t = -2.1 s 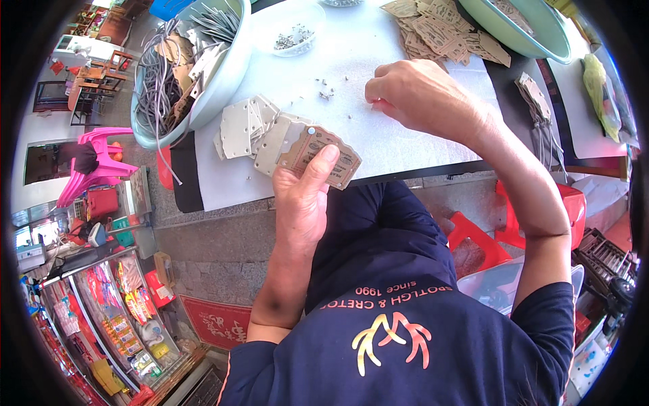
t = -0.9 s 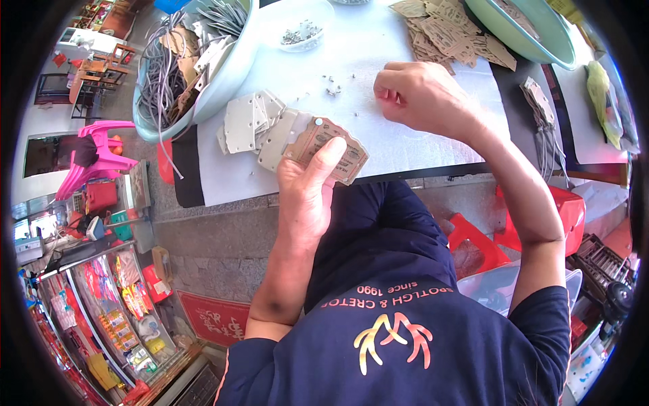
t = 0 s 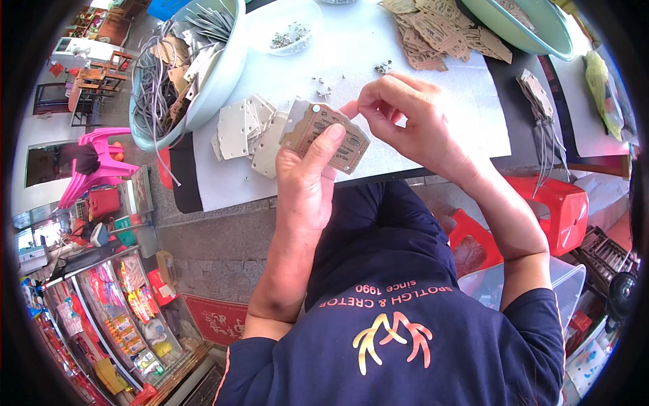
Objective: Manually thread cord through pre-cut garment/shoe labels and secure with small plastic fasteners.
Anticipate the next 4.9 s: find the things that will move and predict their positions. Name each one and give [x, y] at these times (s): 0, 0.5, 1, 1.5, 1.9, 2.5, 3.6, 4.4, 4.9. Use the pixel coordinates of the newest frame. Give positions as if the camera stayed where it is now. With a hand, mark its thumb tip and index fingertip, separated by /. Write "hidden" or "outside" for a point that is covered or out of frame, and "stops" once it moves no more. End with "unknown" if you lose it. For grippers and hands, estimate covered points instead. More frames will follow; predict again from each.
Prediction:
stack of brown printed and white labels: [326, 136] [330, 134] [332, 135] [330, 139] [310, 153] [292, 161] [324, 141] [330, 140] [333, 139]
left hand: [338, 128]/[334, 105] [338, 127]/[334, 105] [344, 129]/[339, 109] [342, 131]/[340, 110] [322, 144]/[320, 123] [301, 154]/[300, 132] [338, 135]/[339, 117] [344, 137]/[340, 119] [349, 141]/[347, 123]
right hand: [370, 112]/[369, 104] [368, 111]/[360, 99] [378, 116]/[363, 107] [366, 108]/[359, 102] [384, 91]/[380, 85] [353, 112]/[357, 107] [359, 124]/[343, 100] [368, 130]/[338, 100] [376, 130]/[340, 101]

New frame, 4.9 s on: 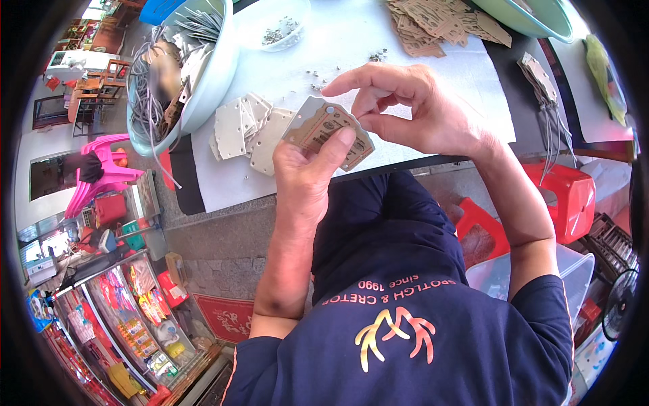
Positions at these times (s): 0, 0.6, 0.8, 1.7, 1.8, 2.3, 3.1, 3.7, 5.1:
stack of brown printed and white labels: [329, 133] [323, 127] [325, 126] [322, 124] [324, 124] [329, 121] [326, 119] [333, 128] [321, 125]
left hand: [345, 134]/[342, 116] [336, 125]/[334, 105] [335, 127]/[334, 104] [336, 126]/[329, 99] [338, 128]/[333, 100] [344, 124]/[336, 96] [341, 119]/[339, 99] [343, 128]/[344, 102] [323, 115]/[333, 100]
right hand: [372, 122]/[333, 94] [358, 110]/[339, 84] [358, 108]/[340, 91] [354, 112]/[352, 114] [356, 113]/[354, 115] [359, 107]/[353, 114] [360, 117]/[351, 109] [371, 106]/[363, 120] [356, 111]/[352, 115]

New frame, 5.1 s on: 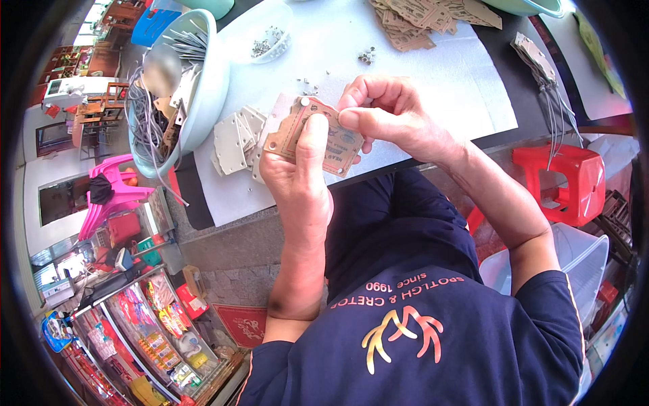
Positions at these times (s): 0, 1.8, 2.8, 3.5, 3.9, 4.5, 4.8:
stack of brown printed and white labels: [312, 134] [329, 164] [316, 131] [322, 126] [323, 129] [322, 136] [320, 147]
small metal rivet fastener: hidden hidden [366, 109] [354, 116] [355, 116] [355, 122] [355, 128]
left hand: [313, 124]/[323, 107] [343, 166]/[347, 148] [325, 127]/[326, 109] [342, 124]/[345, 108] [343, 128]/[347, 112] [346, 134]/[345, 115] [347, 141]/[338, 122]
right hand: [346, 116]/[343, 120] [397, 44]/[395, 38] [370, 110]/[373, 106] [361, 122]/[364, 113] [360, 122]/[366, 113] [359, 125]/[365, 117] [358, 136]/[364, 117]

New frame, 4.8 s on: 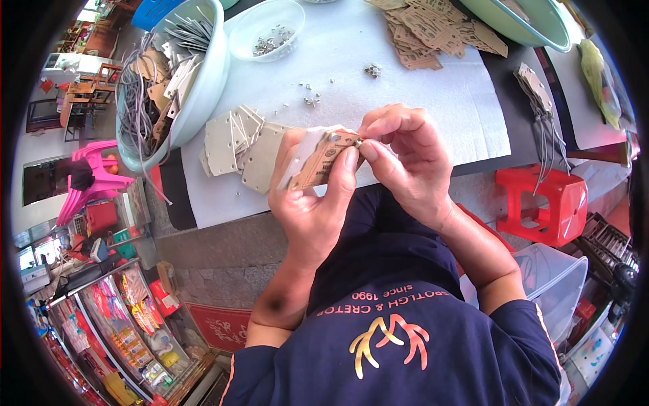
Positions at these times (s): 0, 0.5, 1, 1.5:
stack of brown printed and white labels: [320, 158] [328, 176] [329, 162] [326, 148]
small metal rivet fastener: [359, 143] [367, 154] [364, 143] [361, 139]
right hand: [360, 151]/[369, 133] [365, 162]/[373, 146] [368, 154]/[374, 147] [370, 148]/[368, 135]

